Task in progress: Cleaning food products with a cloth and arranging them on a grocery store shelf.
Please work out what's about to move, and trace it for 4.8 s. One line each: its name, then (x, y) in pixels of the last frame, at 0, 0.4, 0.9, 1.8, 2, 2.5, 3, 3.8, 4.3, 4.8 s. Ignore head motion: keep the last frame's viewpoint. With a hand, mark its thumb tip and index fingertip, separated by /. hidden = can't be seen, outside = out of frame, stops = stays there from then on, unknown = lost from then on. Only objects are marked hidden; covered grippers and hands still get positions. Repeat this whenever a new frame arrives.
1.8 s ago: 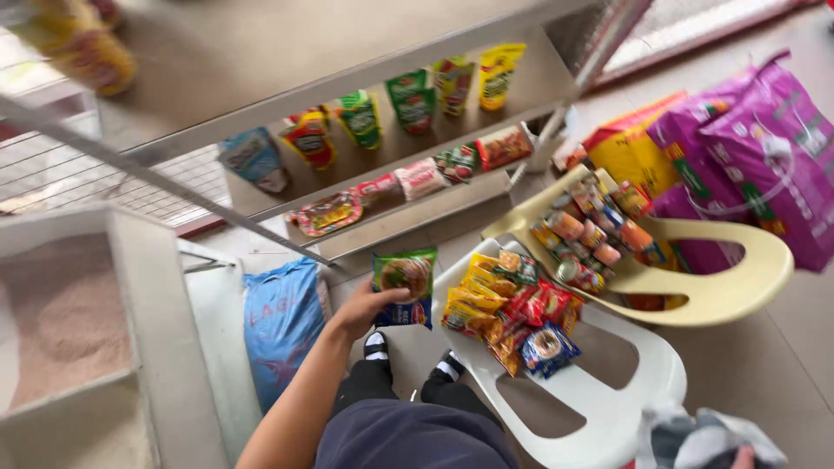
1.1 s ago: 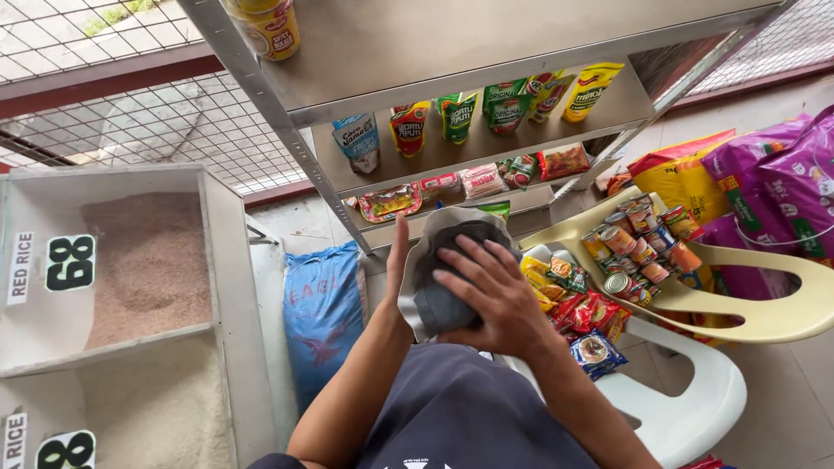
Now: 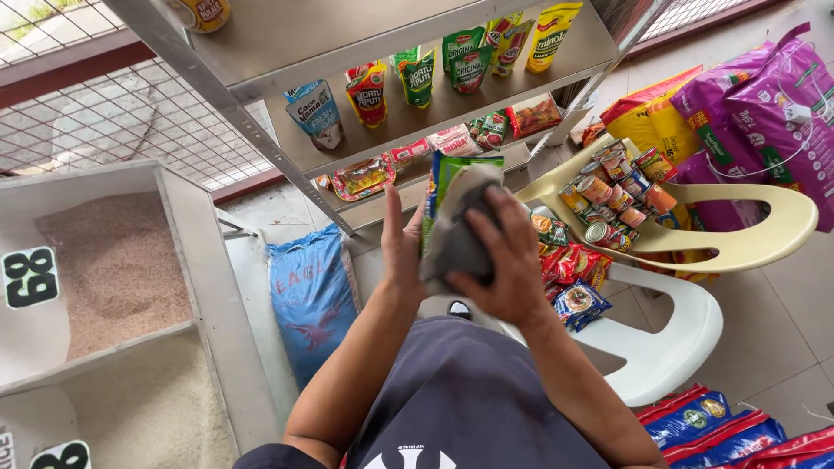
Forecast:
green and blue noodle packet: (450, 195) (511, 173) (549, 159) (468, 155) (465, 107) (429, 111) (417, 128) (500, 140) (573, 140) (583, 149)
gray cleaning cloth: (463, 232) (510, 238) (539, 233) (506, 147) (433, 175) (382, 176) (353, 181) (541, 137) (628, 139) (646, 141)
left hand: (382, 189)/(457, 178) (435, 189)/(511, 181) (467, 178)/(536, 168) (433, 132)/(501, 135) (387, 115)/(460, 123) (351, 116)/(418, 120) (378, 161)/(415, 155) (448, 106)/(526, 121) (528, 102)/(603, 116) (536, 121)/(606, 126)
right hand: (442, 281)/(468, 218) (500, 275)/(505, 228) (523, 274)/(526, 226) (508, 157)/(520, 108) (419, 219)/(411, 173) (378, 216)/(367, 169) (350, 219)/(340, 172) (544, 141)/(553, 102) (626, 149)/(634, 108) (631, 164)/(640, 121)

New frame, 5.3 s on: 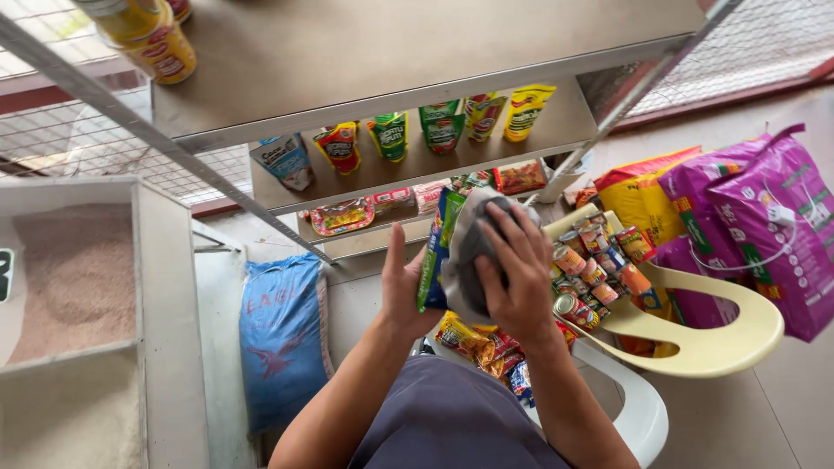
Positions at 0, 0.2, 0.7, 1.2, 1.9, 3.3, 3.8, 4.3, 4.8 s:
green and blue noodle packet: (439, 248) (476, 215) (398, 200) (371, 179) (370, 204) (457, 196) (446, 156) (441, 211) (436, 263)
gray cleaning cloth: (480, 254) (424, 267) (372, 271) (319, 247) (317, 269) (373, 225) (437, 214) (481, 232) (467, 267)
left hand: (391, 227)/(464, 224) (382, 239)/(433, 221) (318, 246)/(383, 221) (291, 211)/(352, 195) (295, 188)/(369, 221) (356, 177)/(421, 190) (381, 184)/(460, 187) (412, 205)/(489, 214) (396, 241)/(458, 236)
right hand: (474, 266)/(475, 228) (426, 288)/(418, 250) (383, 292)/(366, 257) (321, 272)/(311, 235) (300, 303)/(292, 271) (368, 248)/(367, 208) (434, 230)/(437, 191) (473, 248)/(479, 212) (466, 276)/(467, 245)

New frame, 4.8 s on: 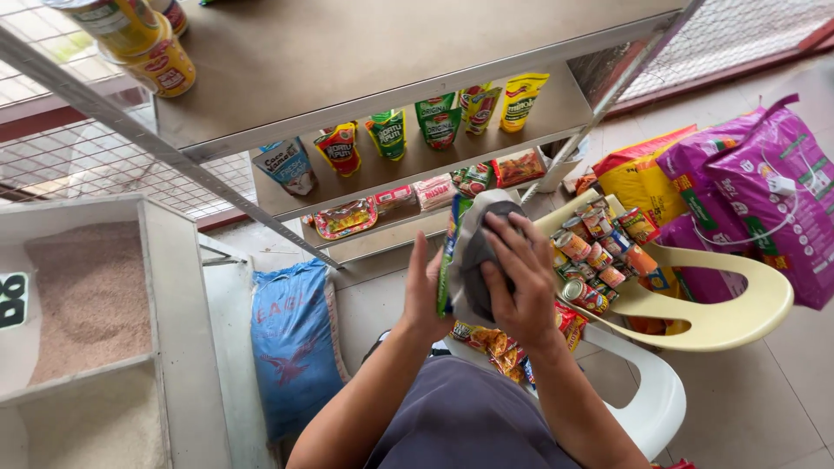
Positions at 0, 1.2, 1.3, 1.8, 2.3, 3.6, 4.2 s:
green and blue noodle packet: (451, 254) (405, 206) (379, 206) (362, 166) (365, 187) (406, 226) (521, 197)
gray cleaning cloth: (485, 255) (361, 274) (367, 271) (329, 227) (313, 246) (433, 229) (462, 242)
left hand: (410, 234)/(470, 226) (325, 200)/(402, 213) (296, 197)/(389, 211) (281, 171)/(353, 178) (289, 177)/(352, 199) (367, 186)/(447, 205) (423, 191)/(495, 206)
right hand: (484, 264)/(483, 233) (358, 305)/(349, 282) (367, 292)/(361, 269) (299, 276)/(307, 221) (288, 286)/(292, 245) (417, 242)/(434, 206) (438, 276)/(447, 234)

